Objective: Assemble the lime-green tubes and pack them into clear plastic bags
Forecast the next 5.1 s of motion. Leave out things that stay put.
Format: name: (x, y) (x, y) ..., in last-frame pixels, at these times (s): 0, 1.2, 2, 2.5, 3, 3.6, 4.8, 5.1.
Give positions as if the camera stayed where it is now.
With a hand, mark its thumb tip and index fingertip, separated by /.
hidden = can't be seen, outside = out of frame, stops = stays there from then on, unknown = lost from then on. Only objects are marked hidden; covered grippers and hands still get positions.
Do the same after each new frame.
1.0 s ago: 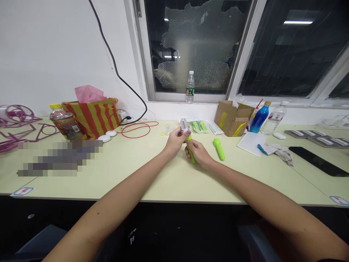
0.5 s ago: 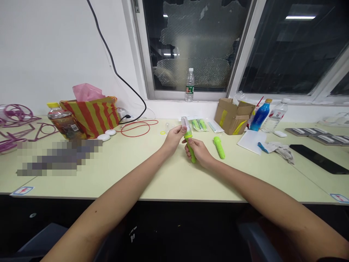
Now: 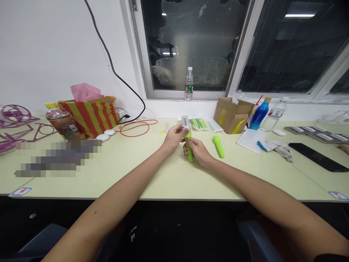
lime-green tube with clear cap: (188, 139) (188, 138) (183, 134) (189, 135) (192, 138) (190, 137) (194, 139) (195, 138)
left hand: (189, 128)/(188, 130) (187, 126)/(189, 127) (180, 106)/(175, 118) (185, 105)/(179, 118) (199, 107)/(190, 116) (189, 113)/(182, 119) (183, 124)/(183, 115) (183, 123)/(181, 114)
right hand: (188, 138)/(183, 142) (186, 138)/(186, 144) (185, 136)/(184, 138) (184, 139)/(188, 139) (187, 143)/(193, 149) (185, 140)/(192, 144) (190, 145)/(197, 150) (191, 144)/(197, 149)

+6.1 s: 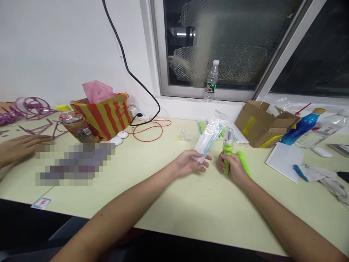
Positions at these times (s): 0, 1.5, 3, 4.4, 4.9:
lime-green tube with clear cap: (227, 151) (231, 169) (206, 160) (198, 151) (198, 148)
clear plastic bag with teal insert: (208, 138) (194, 139) (172, 128) (189, 129) (189, 129)
left hand: (202, 155)/(209, 154) (196, 141)/(202, 147) (188, 135)/(186, 135) (200, 142)/(199, 141) (202, 143)/(201, 141)
right hand: (220, 154)/(222, 160) (220, 174)/(218, 166) (211, 183)/(208, 158) (207, 171)/(211, 164) (209, 167)/(211, 162)

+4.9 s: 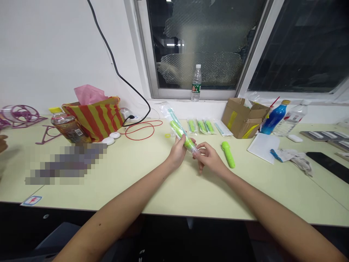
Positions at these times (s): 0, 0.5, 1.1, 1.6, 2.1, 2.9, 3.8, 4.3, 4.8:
lime-green tube with clear cap: (184, 139) (185, 136) (184, 134) (190, 132) (199, 135) (206, 151) (196, 157) (192, 168) (193, 172)
clear plastic bag with teal insert: (175, 122) (177, 123) (179, 127) (190, 131) (199, 136) (207, 154) (196, 160) (193, 173) (193, 177)
left hand: (186, 133)/(187, 133) (189, 135)/(190, 137) (189, 136)/(190, 137) (197, 141)/(198, 141) (200, 146)/(203, 149) (200, 133)/(197, 133) (198, 130)/(197, 133) (194, 139)/(194, 142) (192, 143)/(193, 143)
right hand: (194, 154)/(197, 151) (196, 151)/(198, 152) (197, 153)/(198, 150) (198, 150)/(205, 143) (206, 152)/(211, 140) (196, 153)/(205, 147) (199, 150)/(197, 148) (195, 139)/(194, 136) (198, 145)/(197, 139)

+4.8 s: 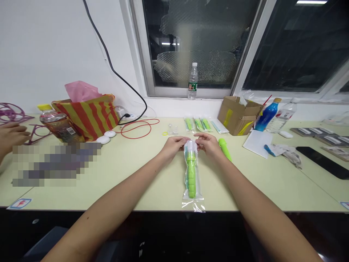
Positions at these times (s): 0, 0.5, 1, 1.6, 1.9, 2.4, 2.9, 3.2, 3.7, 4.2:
right hand: (196, 141)/(195, 136) (194, 142)/(194, 138) (197, 141)/(198, 138) (199, 142)/(198, 141) (200, 143)/(198, 144) (200, 142)/(199, 141) (196, 141)/(198, 147) (199, 142)/(203, 147) (201, 142)/(199, 146) (199, 143)/(203, 146)

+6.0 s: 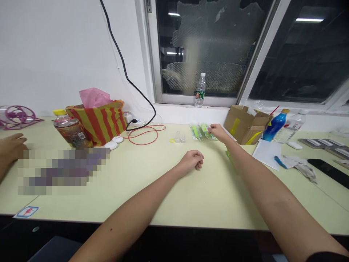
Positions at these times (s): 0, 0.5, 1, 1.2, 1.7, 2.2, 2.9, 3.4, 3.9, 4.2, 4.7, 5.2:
lime-green tube with clear cap: (206, 131) (206, 132) (213, 132) stops
lime-green tube: (229, 156) (229, 156) (229, 156) (229, 156) (229, 156) (229, 156) (225, 156) (206, 152) (212, 157) (214, 159) (216, 162) (217, 162)
clear plastic bag with teal insert: (206, 132) (206, 133) (213, 133) stops
clear plastic bag with teal insert: (229, 135) (229, 135) (225, 134) (224, 133) (224, 133) (238, 140) (248, 160) stops
small yellow ring: (172, 140) (172, 140) (172, 140) (172, 141) (173, 141) (178, 143) (185, 146) (191, 144) (197, 151) (200, 153) (206, 159) (206, 159)
left hand: (205, 158)/(203, 159) (203, 158)/(203, 159) (194, 150)/(195, 149) (177, 140)/(178, 134) (172, 143)/(172, 139) (172, 144)/(173, 146) (189, 146)/(188, 145) (193, 145)/(192, 141) (202, 153)/(202, 146) (206, 156)/(204, 151) (209, 158)/(207, 156) (208, 155)/(205, 158)
right hand: (207, 130)/(210, 132) (206, 132)/(207, 132) (220, 127)/(221, 129) (228, 133)/(230, 133) (226, 140)/(231, 137) (243, 141)/(249, 137) (223, 162)/(223, 155) (206, 158)/(206, 156) (214, 163)/(211, 160) (207, 161)/(211, 162) (204, 164)/(205, 164) (205, 165)/(210, 167)

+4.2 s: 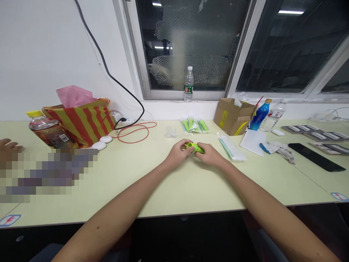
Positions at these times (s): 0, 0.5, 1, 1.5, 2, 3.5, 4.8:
small yellow ring: (189, 146) (195, 151) (195, 151) (191, 146) (193, 146) (194, 144) (197, 156)
left hand: (195, 148)/(194, 144) (197, 150)/(196, 148) (196, 147)/(194, 150) (192, 142)/(190, 144) (193, 145)/(192, 148) (193, 140)/(191, 146) (198, 161)/(193, 161)
right hand: (197, 153)/(200, 154) (193, 157)/(195, 156) (195, 157)/(200, 159) (200, 152)/(204, 153) (191, 149)/(201, 155) (199, 147)/(202, 152) (200, 144)/(202, 153)

